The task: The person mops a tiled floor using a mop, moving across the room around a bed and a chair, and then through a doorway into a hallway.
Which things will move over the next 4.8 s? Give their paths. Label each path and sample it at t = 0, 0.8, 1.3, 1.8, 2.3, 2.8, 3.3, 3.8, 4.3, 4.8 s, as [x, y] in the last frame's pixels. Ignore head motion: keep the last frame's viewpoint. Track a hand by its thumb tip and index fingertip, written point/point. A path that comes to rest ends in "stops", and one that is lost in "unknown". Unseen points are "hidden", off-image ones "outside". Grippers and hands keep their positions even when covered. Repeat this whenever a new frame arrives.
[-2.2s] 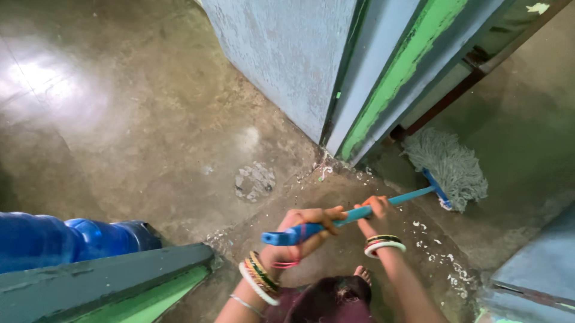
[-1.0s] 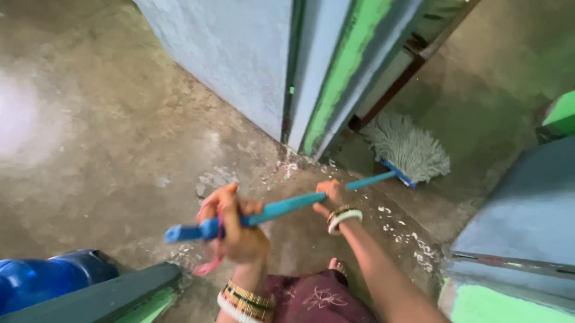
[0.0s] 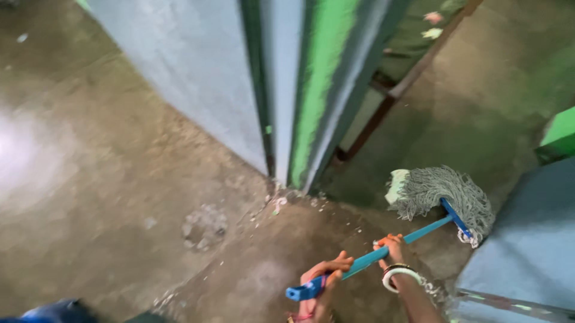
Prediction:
blue-handled string mop: [402, 241] [364, 277] [353, 297] [342, 256] [234, 256] [269, 285] outside outside outside [296, 293]
left hand: [337, 273]/[343, 270] [296, 269]/[304, 270] [285, 273]/[296, 270] [249, 231]/[238, 251] [16, 294]/outside [77, 272]/[75, 301] [337, 305]/[320, 322] outside outside outside
right hand: [373, 247]/[378, 243] [344, 260]/[346, 260] [340, 273]/[350, 274] [331, 240]/[337, 243] [248, 238]/[256, 241] [269, 267]/[282, 264] [375, 307]/[383, 310] [345, 298]/[346, 296] [240, 312]/[245, 312] [295, 278]/[295, 272]

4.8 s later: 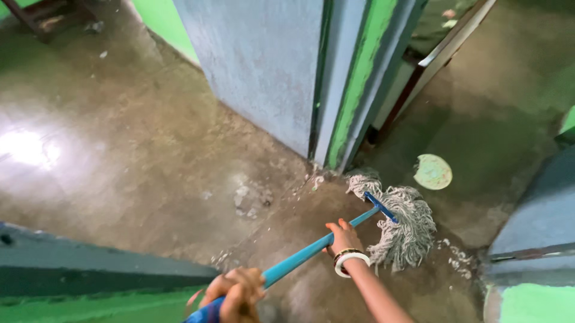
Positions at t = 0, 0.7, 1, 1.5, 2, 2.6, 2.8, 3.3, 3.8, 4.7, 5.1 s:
blue-handled string mop: [334, 237] [355, 266] [360, 262] [397, 222] [379, 239] [394, 270] [410, 257] [436, 254] [374, 295] [453, 216] [393, 231]
left hand: [238, 290]/[242, 297] outside outside [378, 262]/[384, 263] [346, 267]/[348, 261] [357, 322]/[364, 319] [389, 300]/[392, 296] outside/[421, 309] outside [449, 250]/[452, 242] [370, 302]/[367, 289]
right hand: [327, 239]/[326, 233] [332, 262]/[345, 262] [345, 266]/[346, 258] [383, 226]/[383, 219] [360, 239]/[368, 242] [370, 270]/[375, 256] [396, 258]/[398, 248] [425, 246]/[425, 242] [363, 290]/[368, 286] [433, 217]/[437, 215] [370, 238]/[377, 225]

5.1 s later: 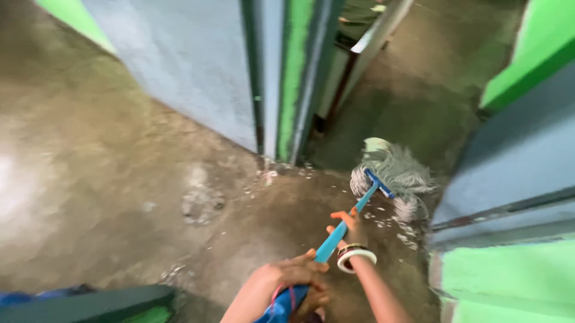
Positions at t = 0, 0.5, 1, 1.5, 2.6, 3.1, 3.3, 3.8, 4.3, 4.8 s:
blue-handled string mop: [348, 222] [285, 229] [342, 175] [338, 195] [370, 203] [375, 204] [342, 220] [319, 245] [403, 206] [388, 216]
left hand: [323, 299]/[320, 285] [259, 302]/[258, 300] [349, 226]/[348, 222] [322, 268]/[323, 256] [347, 262]/[352, 251] [355, 253]/[357, 241] [302, 279]/[307, 258] [262, 317]/[273, 313] [392, 272]/[401, 261] [364, 302]/[372, 265]
right hand: [330, 230]/[336, 216] [279, 234]/[276, 227] [342, 170]/[335, 182] [334, 195]/[332, 193] [366, 202]/[363, 198] [367, 214]/[365, 210] [334, 229]/[336, 223] [318, 252]/[315, 244] [395, 220]/[391, 216] [369, 228]/[372, 221]

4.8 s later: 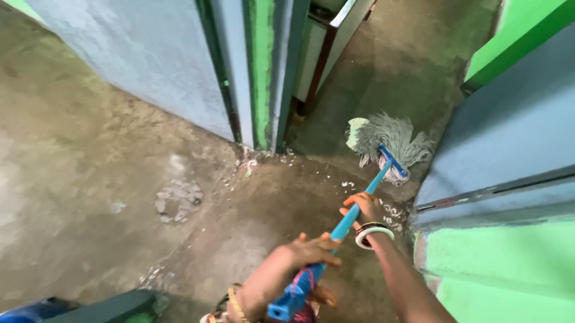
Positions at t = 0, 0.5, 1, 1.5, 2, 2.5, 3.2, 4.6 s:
blue-handled string mop: [361, 203] [259, 255] [329, 211] [374, 182] [268, 293] [299, 220] [280, 189] [328, 244]
left hand: [329, 310]/[338, 266] outside [245, 251]/[241, 272] [358, 217]/[361, 213] outside [199, 212]/[195, 232] [186, 282]/[188, 289] [190, 290]/[193, 309]
right hand: [344, 213]/[347, 205] [255, 251]/[254, 243] [326, 211]/[319, 206] [360, 189]/[361, 183] [279, 263]/[283, 259] [298, 209]/[298, 210] [277, 189]/[273, 187] [307, 237]/[314, 237]

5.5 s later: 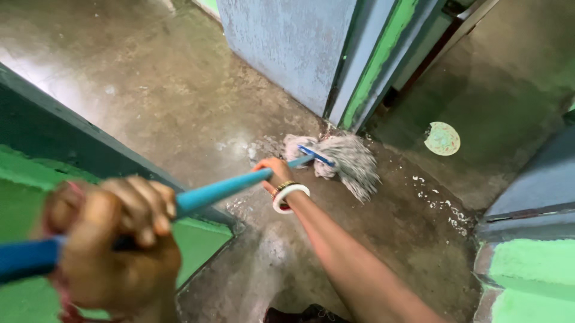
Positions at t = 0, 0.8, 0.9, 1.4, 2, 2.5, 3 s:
blue-handled string mop: [270, 173] [416, 246] [439, 251] [382, 224] [264, 184] [407, 237] [461, 249]
left hand: [101, 202]/[116, 229] [333, 237]/[327, 256] [381, 238]/[374, 256] [313, 237]/[308, 258] [69, 223]/[86, 253] [321, 222]/[326, 253] [474, 261]/[457, 274]
right hand: [265, 183]/[258, 174] [373, 242]/[371, 238] [397, 242]/[395, 239] [353, 218]/[353, 215] [245, 186]/[242, 179] [357, 233]/[354, 228] [413, 238]/[410, 233]

